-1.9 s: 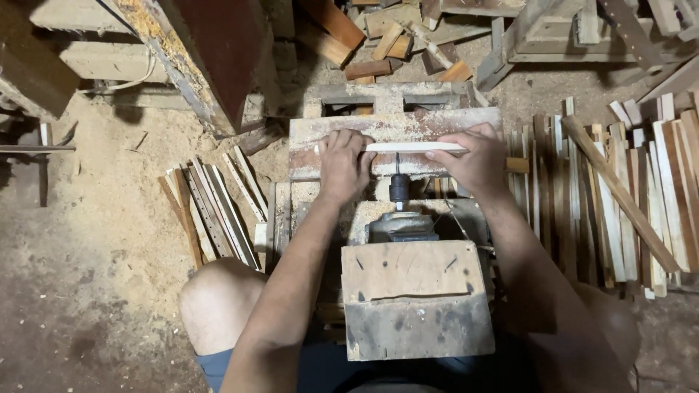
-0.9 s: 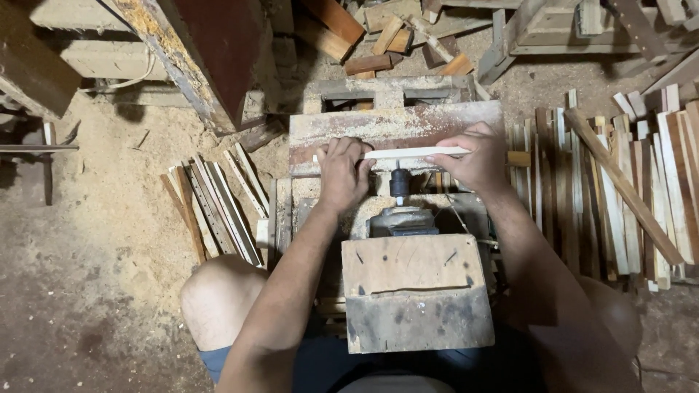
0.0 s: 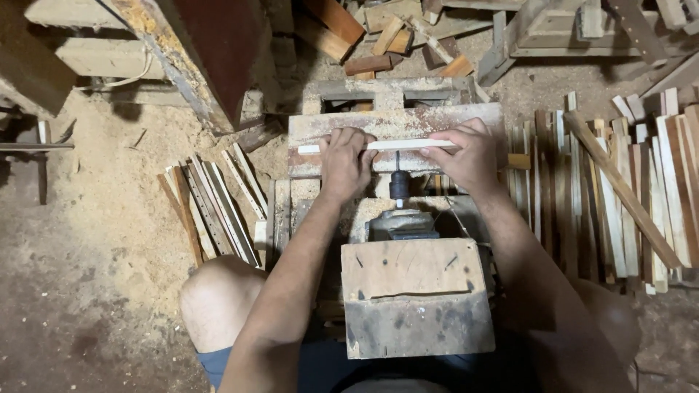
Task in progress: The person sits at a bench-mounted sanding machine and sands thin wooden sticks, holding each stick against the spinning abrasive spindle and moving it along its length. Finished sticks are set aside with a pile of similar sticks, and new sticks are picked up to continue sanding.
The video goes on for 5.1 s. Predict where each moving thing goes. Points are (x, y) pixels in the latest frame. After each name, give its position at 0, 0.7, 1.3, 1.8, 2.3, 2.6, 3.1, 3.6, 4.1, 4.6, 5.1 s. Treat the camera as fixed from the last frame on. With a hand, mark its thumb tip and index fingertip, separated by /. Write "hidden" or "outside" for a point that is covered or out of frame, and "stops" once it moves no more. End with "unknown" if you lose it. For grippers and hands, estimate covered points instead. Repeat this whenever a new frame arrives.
thin white wooden stick: (382, 145) (384, 152) (373, 142) (372, 146) (371, 149) (372, 148) (358, 143) (357, 147) (357, 153) (348, 144) (343, 145)

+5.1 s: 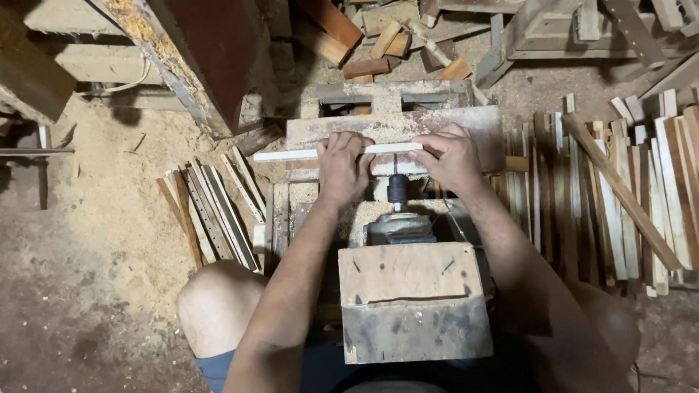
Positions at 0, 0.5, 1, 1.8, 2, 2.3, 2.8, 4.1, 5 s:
thin white wooden stick: (339, 152) (338, 156) (337, 154) (325, 151) (326, 153) (326, 153) (325, 155) (211, 221) (219, 211)
left hand: (370, 156)/(368, 148) (372, 159)/(369, 153) (371, 156)/(369, 150) (372, 154)/(370, 148) (374, 154)/(372, 149) (375, 155)/(373, 150) (375, 157)/(371, 151) (221, 215)/(225, 223) (274, 172)/(272, 157)
right hand: (415, 153)/(414, 142) (415, 157)/(413, 145) (417, 153)/(417, 140) (408, 151)/(406, 140) (411, 151)/(409, 142) (411, 152)/(409, 144) (410, 155)/(408, 145) (185, 229)/(216, 221) (285, 171)/(287, 155)

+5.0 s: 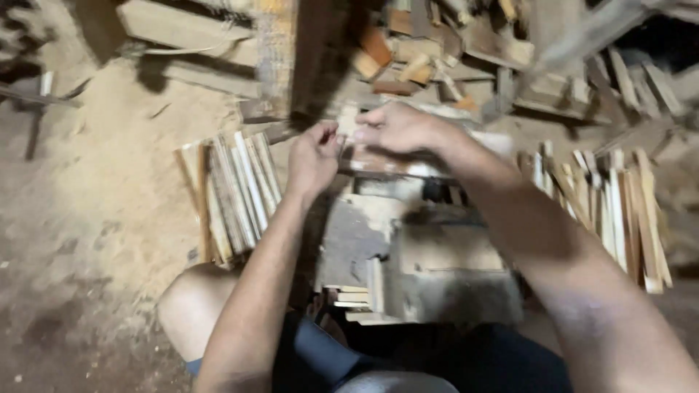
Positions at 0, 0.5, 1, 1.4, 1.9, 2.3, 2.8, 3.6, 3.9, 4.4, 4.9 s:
thin pale wooden stick: hidden hidden (541, 199) (544, 183) (529, 130) (463, 141) (450, 146) (479, 147) (483, 150) (496, 154) (502, 153)
left hand: (341, 142)/(339, 130) (517, 152)/(512, 134) (520, 188)/(507, 168) (535, 189)/(516, 170) (465, 101)/(445, 69) (382, 123)/(380, 122) (383, 150)/(381, 142) (395, 157)/(397, 149) (397, 161)/(400, 154) (408, 165)/(411, 155) (414, 163)/(414, 155)
right hand: (360, 137)/(356, 127) (578, 183)/(581, 173) (499, 230)/(501, 231) (528, 214)/(524, 210) (530, 177)/(527, 166) (486, 168)/(487, 152) (489, 162)/(493, 150) (452, 158)/(457, 144) (449, 161)/(454, 149) stops

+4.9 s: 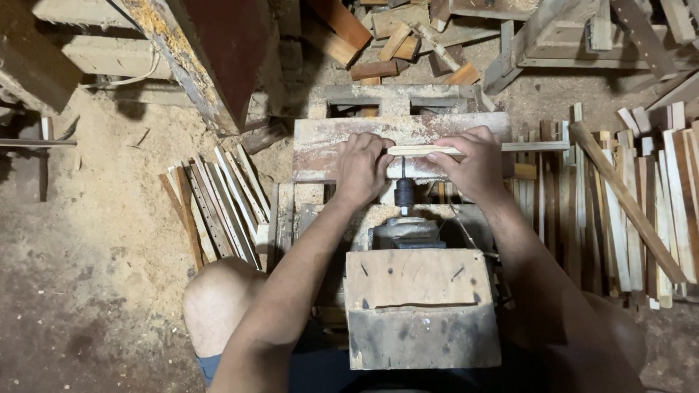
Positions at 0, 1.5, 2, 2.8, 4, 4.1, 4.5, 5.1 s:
thin pale wooden stick: (478, 148) (479, 156) (479, 156) (469, 143) (467, 150) (468, 150) (467, 152) (454, 144)
left hand: (391, 158)/(390, 150) (393, 162)/(391, 155) (393, 163)/(391, 155) (386, 153)/(386, 143) (385, 160)/(381, 155) (386, 160)/(382, 155) (385, 163)/(381, 159) (376, 154)/(376, 148)

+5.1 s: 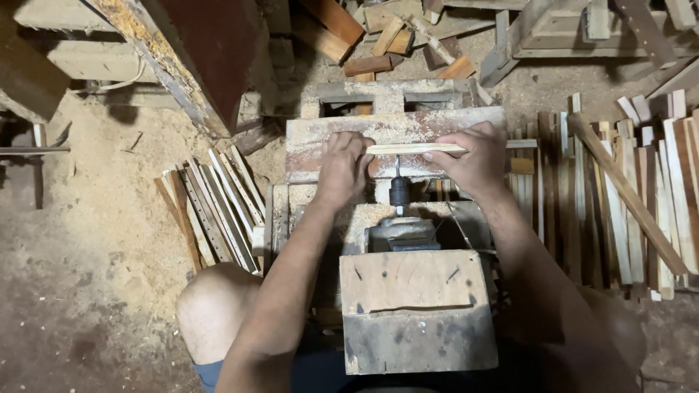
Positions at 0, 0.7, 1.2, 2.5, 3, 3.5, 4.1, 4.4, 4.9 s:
thin pale wooden stick: (447, 147) (446, 151) (445, 151) (425, 152) (419, 148) (418, 148) (416, 151) (415, 154) (402, 147)

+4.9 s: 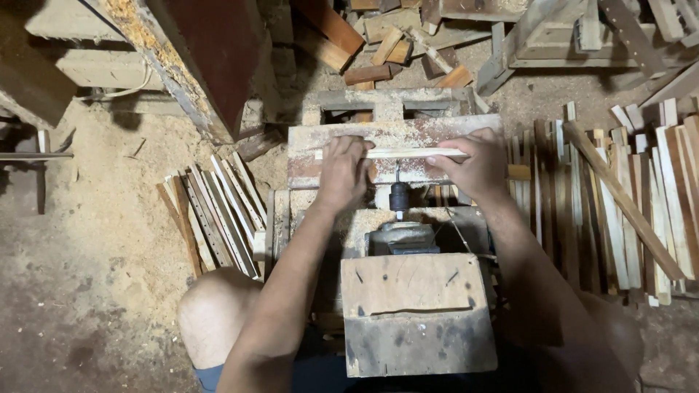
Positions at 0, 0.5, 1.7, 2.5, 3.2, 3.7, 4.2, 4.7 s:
thin pale wooden stick: (403, 153) (397, 152) (393, 152) (382, 154) (382, 161) (372, 152) (369, 154) (368, 160)
right hand: (434, 160)/(442, 147) (429, 159)/(438, 146) (434, 160)/(441, 143) (426, 161)/(431, 148) (426, 165)/(430, 154) (428, 159)/(433, 145) (424, 159)/(428, 146) (424, 163)/(429, 153)

